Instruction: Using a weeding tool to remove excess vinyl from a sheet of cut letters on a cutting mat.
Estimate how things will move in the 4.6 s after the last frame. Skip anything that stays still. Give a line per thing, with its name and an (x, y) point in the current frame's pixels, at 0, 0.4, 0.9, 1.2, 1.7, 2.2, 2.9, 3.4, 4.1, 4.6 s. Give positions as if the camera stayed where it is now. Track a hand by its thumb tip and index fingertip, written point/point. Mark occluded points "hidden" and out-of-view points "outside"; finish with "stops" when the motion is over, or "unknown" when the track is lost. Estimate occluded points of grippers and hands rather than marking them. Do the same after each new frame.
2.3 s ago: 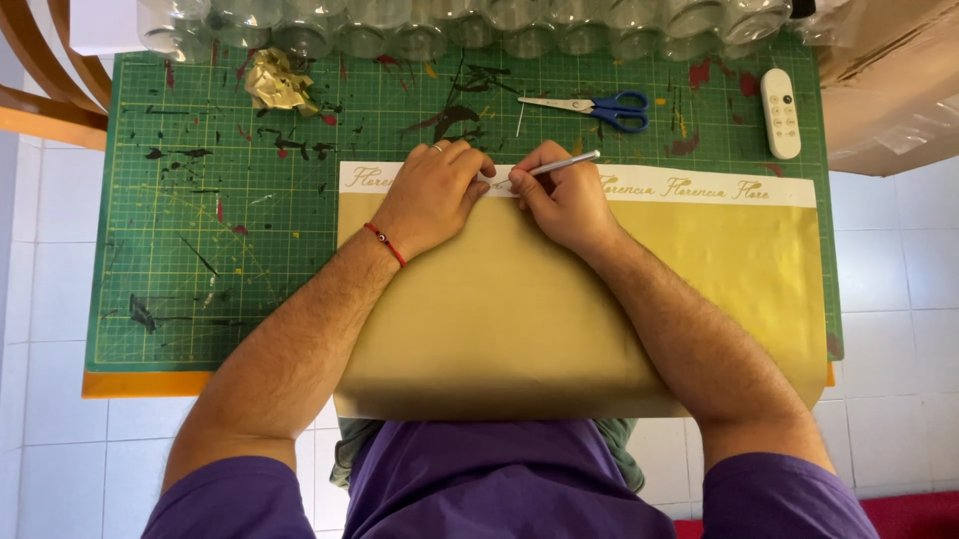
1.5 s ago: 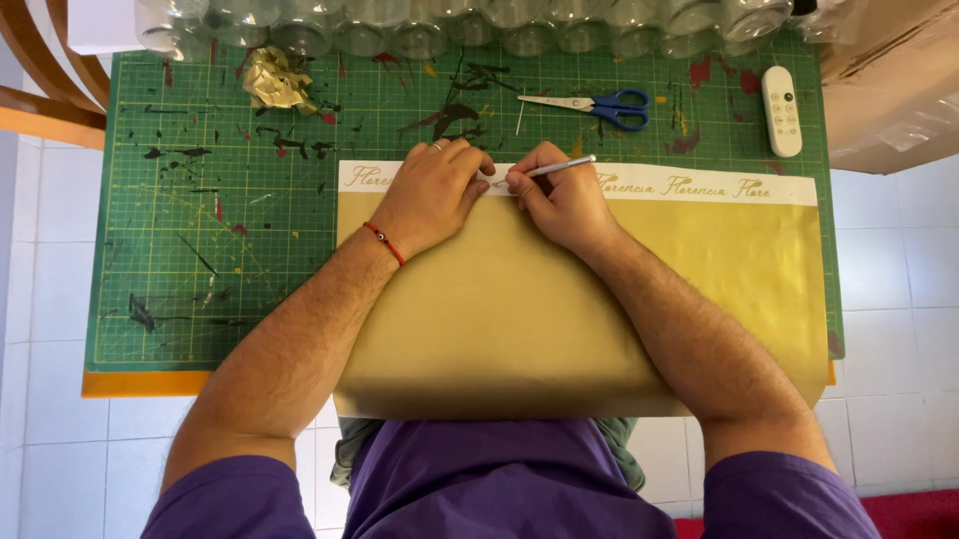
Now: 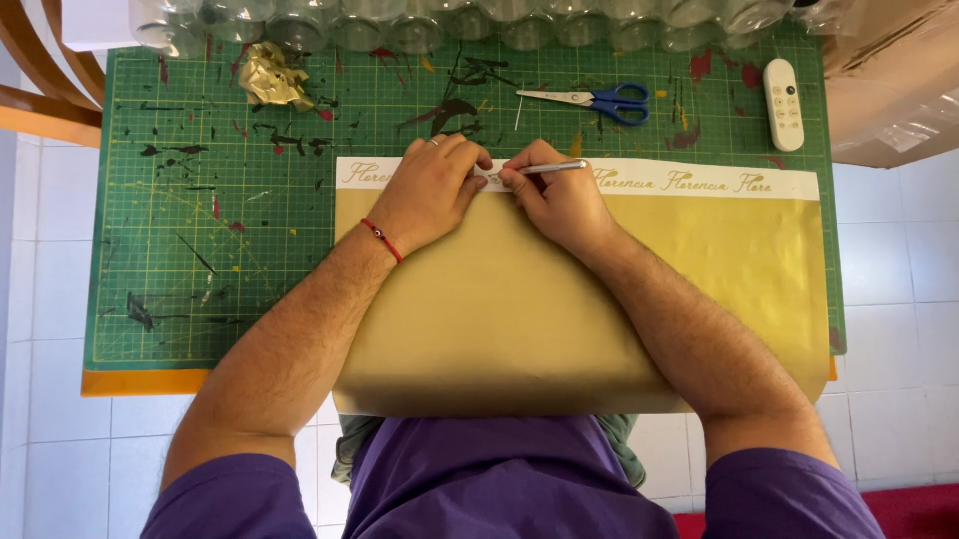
silver craft knife: (539, 169) (553, 152) (558, 151) (571, 145) (650, 169) (589, 192) (552, 172) (545, 180) (549, 169) (553, 165)
gold vinyl sheet with cut lettering: (581, 287) (581, 287) (581, 287) (581, 287) (580, 288) (549, 289) stops
left hand: (485, 184)/(481, 170) (484, 183)/(482, 167) (489, 180)/(486, 168) (488, 175)/(483, 172) (506, 204)/(498, 199) (470, 204)/(460, 200) (488, 169)/(481, 166) stops
right hand: (504, 173)/(512, 170) (510, 153)/(510, 158) (516, 154)/(517, 160) (529, 145)/(527, 152) (598, 167)/(600, 169) (551, 194)/(553, 188) (516, 177)/(523, 165) (514, 182)/(521, 175) (517, 171)/(526, 165) (519, 167)/(524, 164)

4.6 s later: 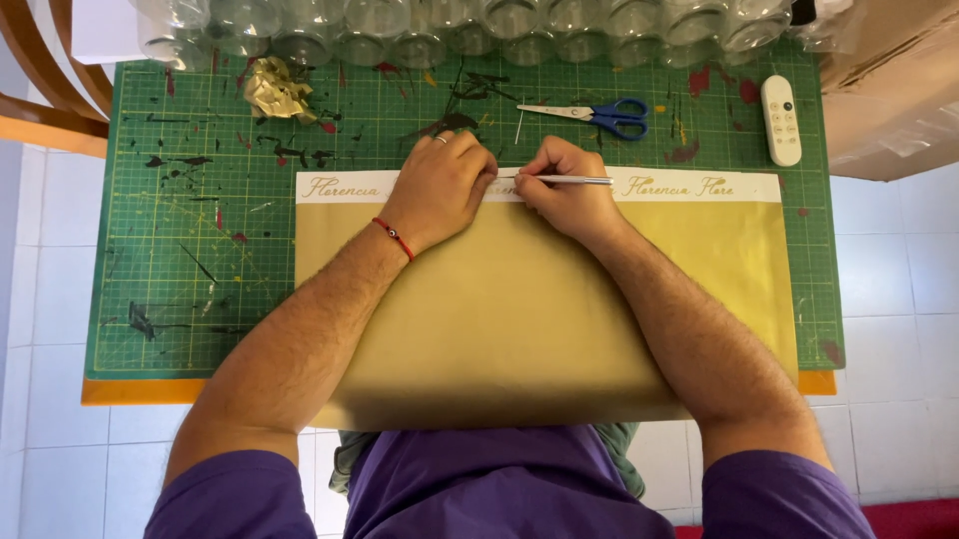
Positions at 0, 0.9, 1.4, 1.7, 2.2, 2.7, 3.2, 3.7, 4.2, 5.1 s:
silver craft knife: (553, 178) (540, 174) (539, 174) (536, 180) (543, 162) (547, 159) (542, 168) (536, 178) (541, 171) (534, 179)
right hand: (520, 180)/(524, 177) (507, 180)/(511, 182) (504, 184)/(508, 184) (504, 187)/(509, 186) (505, 177)/(509, 180) (505, 171)/(508, 175) (503, 180)/(509, 183) (500, 186)/(506, 187) stops

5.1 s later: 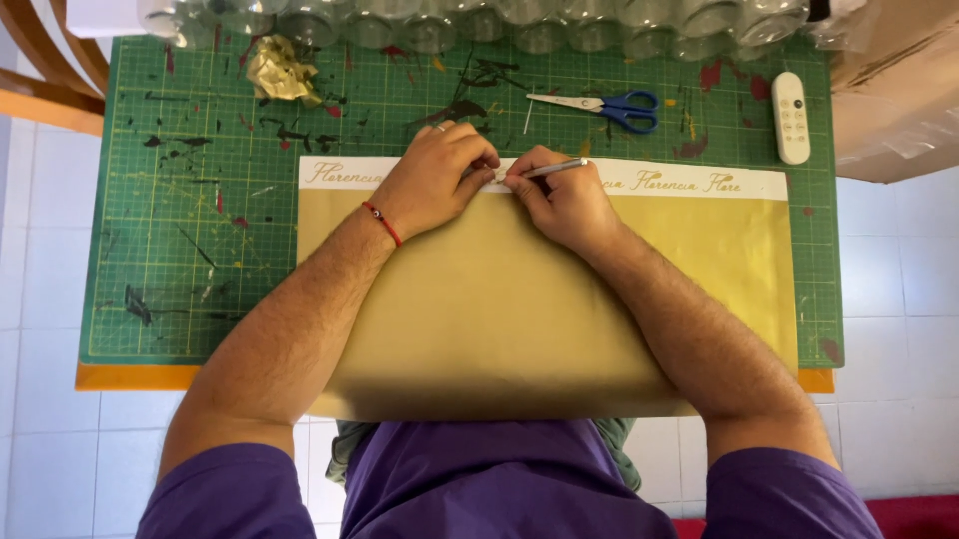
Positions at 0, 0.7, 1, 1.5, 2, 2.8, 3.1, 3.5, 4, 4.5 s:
silver craft knife: (542, 171) (555, 157) (553, 160) (550, 166) (552, 166) (550, 165) (549, 165) (548, 169) (578, 151) (597, 154)
right hand: (509, 178)/(513, 177) (513, 169)/(519, 172) (513, 171)/(519, 172) (510, 175)/(516, 176) (511, 178)/(514, 179) (511, 176)/(517, 175) (512, 177)/(516, 176) (512, 178)/(516, 177) (536, 153)/(535, 160) (552, 156)/(552, 157)

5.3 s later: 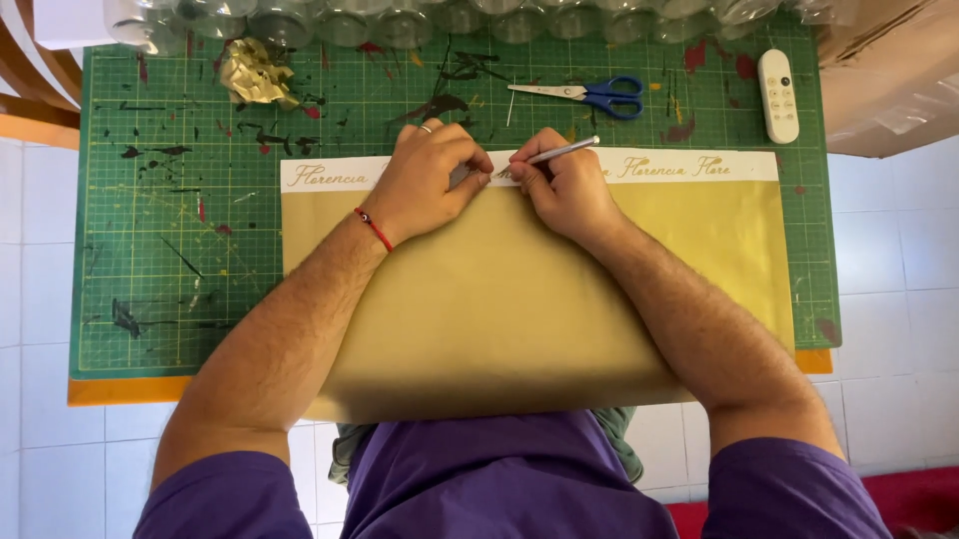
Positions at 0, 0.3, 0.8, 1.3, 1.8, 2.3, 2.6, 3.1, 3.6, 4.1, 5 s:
silver craft knife: (547, 156) (545, 159) (555, 145) (597, 136) (581, 152) (578, 152) (596, 131) (655, 110) (602, 141) (559, 154) (551, 154)
gold vinyl sheet with cut lettering: (536, 280) (536, 280) (536, 280) (536, 280) (536, 280) (536, 280) (536, 280) (535, 282) (477, 286) stops
left hand: (486, 182)/(482, 175) (488, 181)/(482, 173) (488, 179)/(484, 167) (499, 194)/(496, 172) (513, 211)/(514, 191) (515, 211)/(514, 192) (515, 211)/(512, 191) (512, 244)/(519, 185) (451, 253)/(457, 189) (507, 226)/(494, 193) (510, 220)/(494, 194)
right hand: (511, 166)/(517, 165) (508, 167)/(516, 166) (514, 154)/(518, 162) (555, 142)/(557, 147) (541, 162)/(547, 166) (541, 162)/(547, 164) (549, 139)/(550, 150) (608, 113)/(613, 126) (556, 152)/(559, 155) (518, 167)/(526, 165) (516, 165)/(524, 166)

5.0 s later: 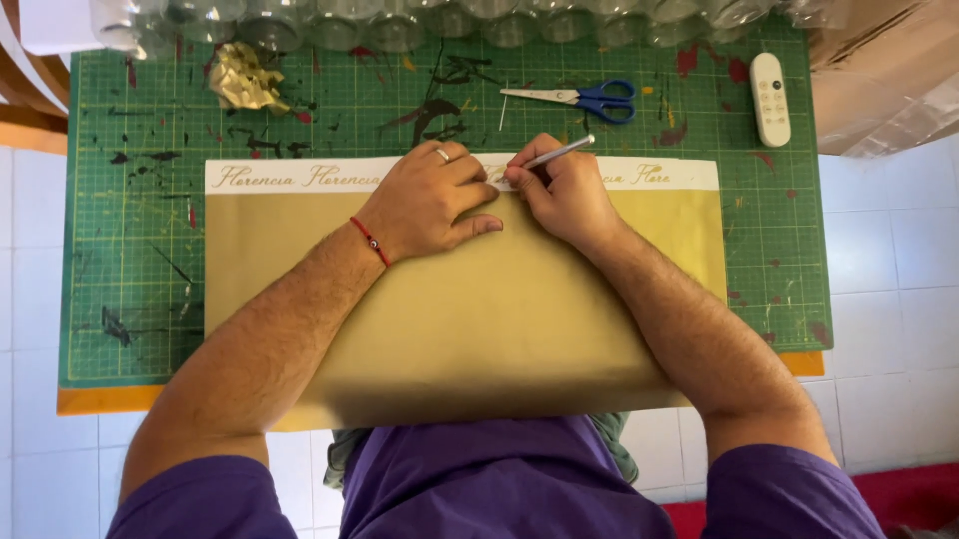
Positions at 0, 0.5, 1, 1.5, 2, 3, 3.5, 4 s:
silver craft knife: (544, 159) (577, 148) (564, 161) (556, 170) (588, 136) (594, 163) (600, 155) (599, 155)
left hand: (503, 225)/(486, 199) (506, 226)/(489, 192) (509, 235)/(501, 185) (509, 234)/(501, 186) (510, 231)/(501, 187) (537, 240)/(532, 185) (537, 241)/(532, 186) (526, 232)/(517, 187)
right hand: (509, 170)/(516, 171) (533, 156)/(538, 163) (525, 170)/(533, 171) (521, 175)/(528, 176) (547, 142)/(547, 148) (555, 171)/(561, 173) (559, 160)/(563, 169) (559, 160)/(565, 166)

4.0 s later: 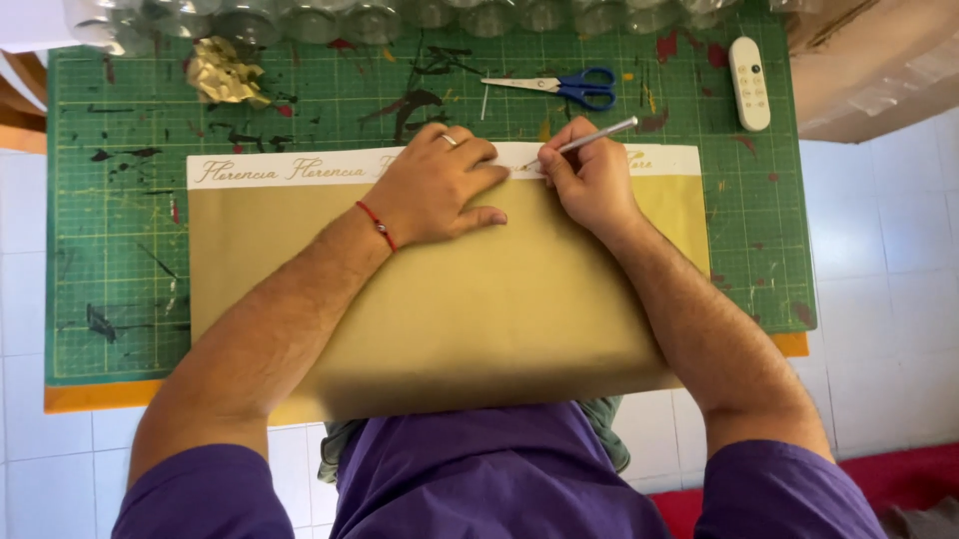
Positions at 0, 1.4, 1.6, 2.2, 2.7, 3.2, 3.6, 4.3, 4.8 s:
silver craft knife: (580, 142) (550, 126) (532, 138) (529, 142) (545, 122) (532, 136) (541, 126) stops
left hand: (510, 220)/(500, 176) (465, 162)/(464, 151) (474, 176)/(462, 172) (476, 178)/(458, 171) (478, 177)/(460, 168) (476, 174)/(456, 165) (477, 175)/(458, 166) (477, 160)/(469, 151) (482, 160)/(472, 157)
right hand: (541, 148)/(547, 153) (508, 138)/(515, 141) (499, 148)/(506, 152) (492, 149)/(498, 153) (510, 128)/(510, 138) (496, 142)/(503, 148) (503, 133)/(504, 144) stops

